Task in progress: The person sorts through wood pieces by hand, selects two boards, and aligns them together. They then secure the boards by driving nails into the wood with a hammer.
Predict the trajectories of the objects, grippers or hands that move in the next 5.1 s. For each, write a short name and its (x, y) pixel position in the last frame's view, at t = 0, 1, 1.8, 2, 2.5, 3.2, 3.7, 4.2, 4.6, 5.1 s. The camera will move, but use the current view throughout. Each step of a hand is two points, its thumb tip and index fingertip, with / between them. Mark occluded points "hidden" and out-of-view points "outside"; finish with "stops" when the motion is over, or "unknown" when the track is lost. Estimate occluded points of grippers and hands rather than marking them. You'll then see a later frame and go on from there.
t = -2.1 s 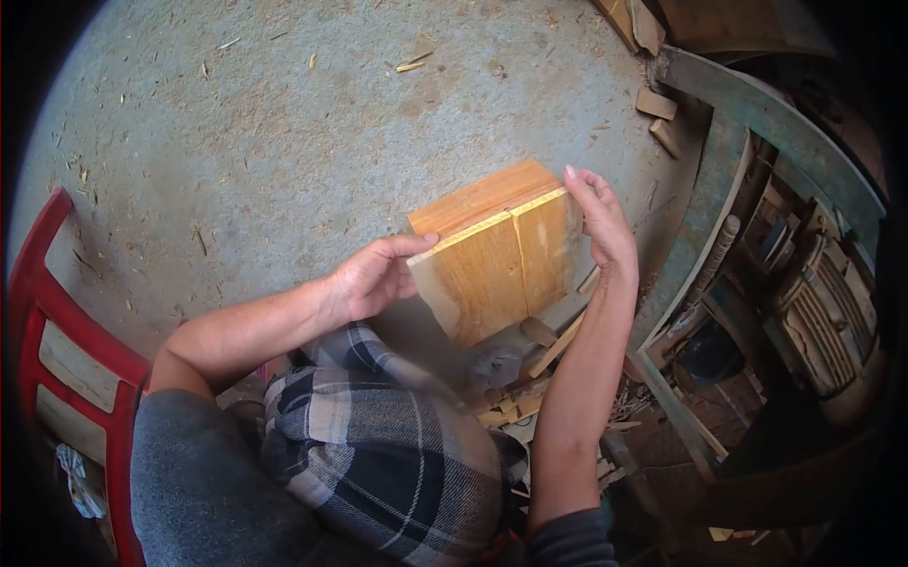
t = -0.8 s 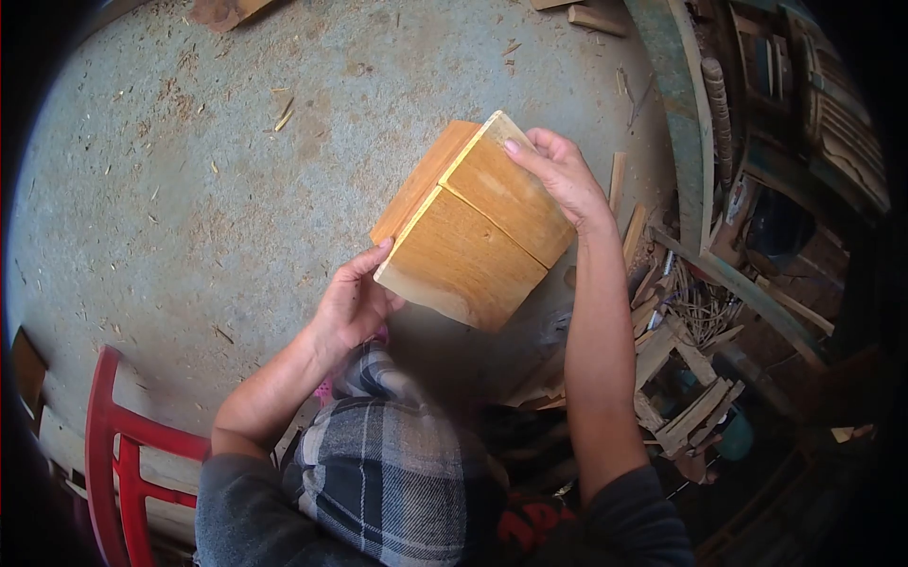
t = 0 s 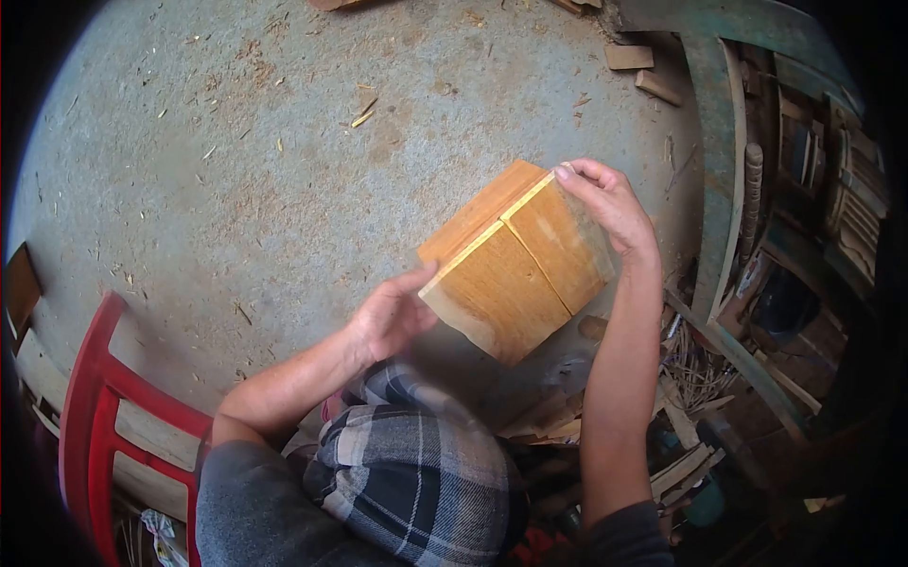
two-board wooden panel: (521, 269) (508, 277) (526, 274) (538, 278) (536, 281) (561, 306) (562, 301) (560, 305) (554, 304) (537, 286)
left hand: (429, 260)/(444, 273) (449, 246)/(460, 263) (475, 216)/(477, 209) (522, 231)/(515, 211) (511, 215)/(494, 203) (568, 295)/(594, 266) (563, 281)/(587, 254) (564, 283)/(585, 253) (569, 288)/(592, 262) (589, 326)/(607, 303)
right hand: (558, 170)/(552, 174) (519, 188)/(551, 143) (614, 245)/(621, 242) (610, 302)/(619, 296) (568, 318)/(585, 302) (553, 337)/(566, 317) (582, 308)/(603, 291) (546, 348)/(532, 337) (539, 342)/(530, 344) (581, 329)/(588, 305)

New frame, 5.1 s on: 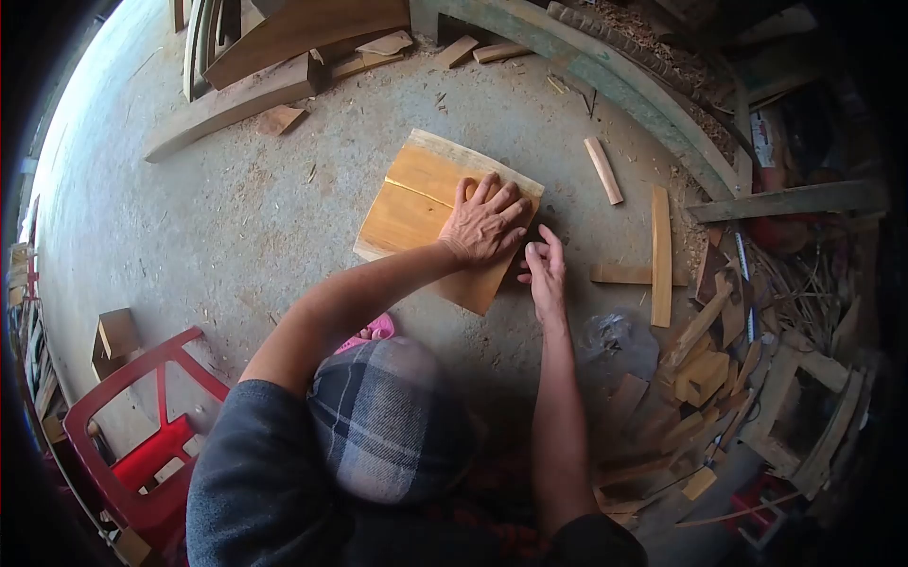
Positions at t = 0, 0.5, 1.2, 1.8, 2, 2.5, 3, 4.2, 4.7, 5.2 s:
two-board wooden panel: (444, 217) (448, 217) (452, 222) (450, 220) (451, 220) (458, 221) (464, 217) (452, 222) stops
left hand: (522, 231)/(526, 201) (516, 227)/(526, 202) (395, 183)/(385, 175) (385, 178)/(379, 180) (385, 179)/(379, 186) (486, 283)/(496, 226) (519, 266)/(532, 203) (482, 255)/(469, 203) (468, 252)/(466, 206) (480, 285)/(506, 258)
right hand: (529, 244)/(539, 228) (522, 216)/(551, 187) (505, 267)/(522, 245) (500, 266)/(523, 240) (500, 266)/(522, 243) (509, 286)/(505, 285) (494, 295)/(452, 309) (512, 279)/(509, 285) (615, 340)/(620, 335) (616, 422)/(619, 422)

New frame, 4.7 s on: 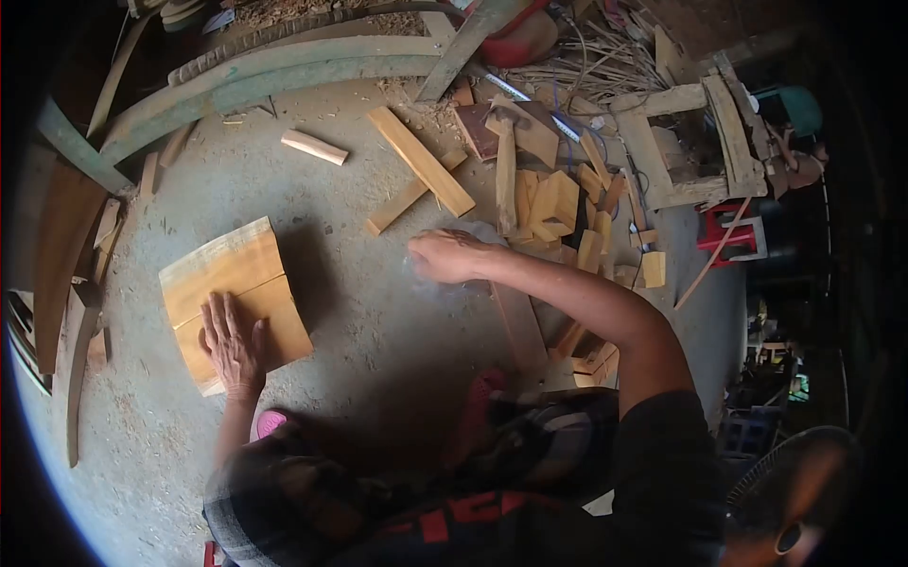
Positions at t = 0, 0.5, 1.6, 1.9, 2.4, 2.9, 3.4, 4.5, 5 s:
claw hammer with wooden handle: (506, 150) (506, 150) (503, 168) (494, 169) (561, 180) (442, 313) (385, 332) stops
small metal nail: hidden hidden hidden (398, 306) (195, 363) (182, 321) (180, 322) (223, 316) (273, 276)
left hand: (258, 322)/(224, 295) (280, 339)/(277, 302) (454, 250)/(451, 250) (394, 310)/(395, 306) (193, 368)/(190, 365) (180, 328)/(178, 323) (179, 324)/(173, 320) (224, 322)/(222, 318) (262, 287)/(263, 279)
right hand: (419, 268)/(423, 259) (510, 312)/(512, 309) (509, 173)/(525, 158) (492, 161)/(506, 148) (555, 170)/(561, 161) (399, 320)/(401, 308) (338, 310)/(337, 292) (341, 305)/(335, 305) (351, 313)/(346, 304)

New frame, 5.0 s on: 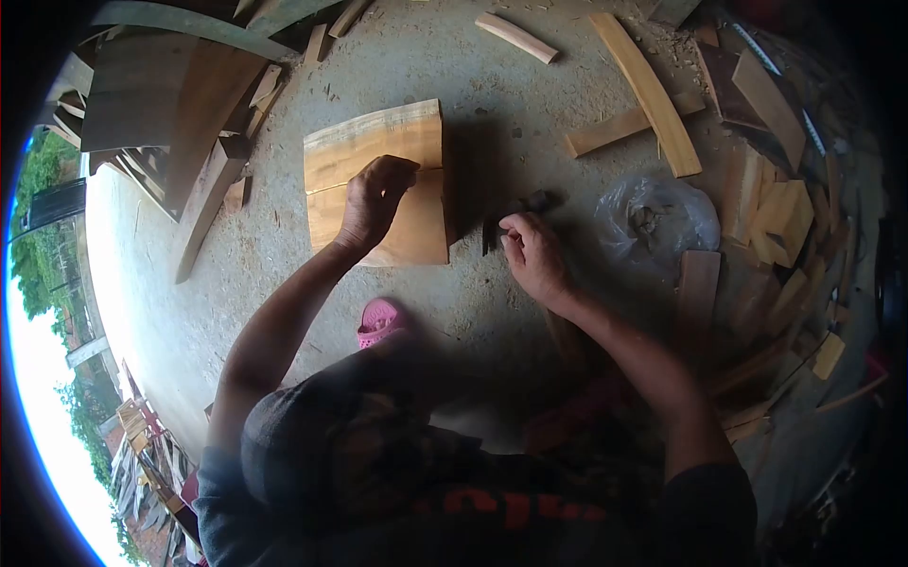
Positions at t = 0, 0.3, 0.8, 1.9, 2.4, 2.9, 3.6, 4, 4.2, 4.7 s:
claw hammer with wooden handle: (539, 269) (537, 267) (537, 261) (467, 190) (478, 195) (468, 194) (459, 189) (441, 186) (471, 189) (475, 188)
left hand: (407, 176)/(411, 168) (424, 157)/(420, 153) (425, 156)/(424, 150) (421, 164)/(420, 155) stops
right hand: (507, 238)/(504, 226) (523, 250)/(528, 228) (518, 254)/(528, 227) (431, 169)/(443, 167) (440, 170)/(454, 160) (427, 169)/(442, 159) (419, 166)/(437, 157) (408, 174)/(417, 147) (427, 167)/(444, 156) (437, 161)/(453, 160)

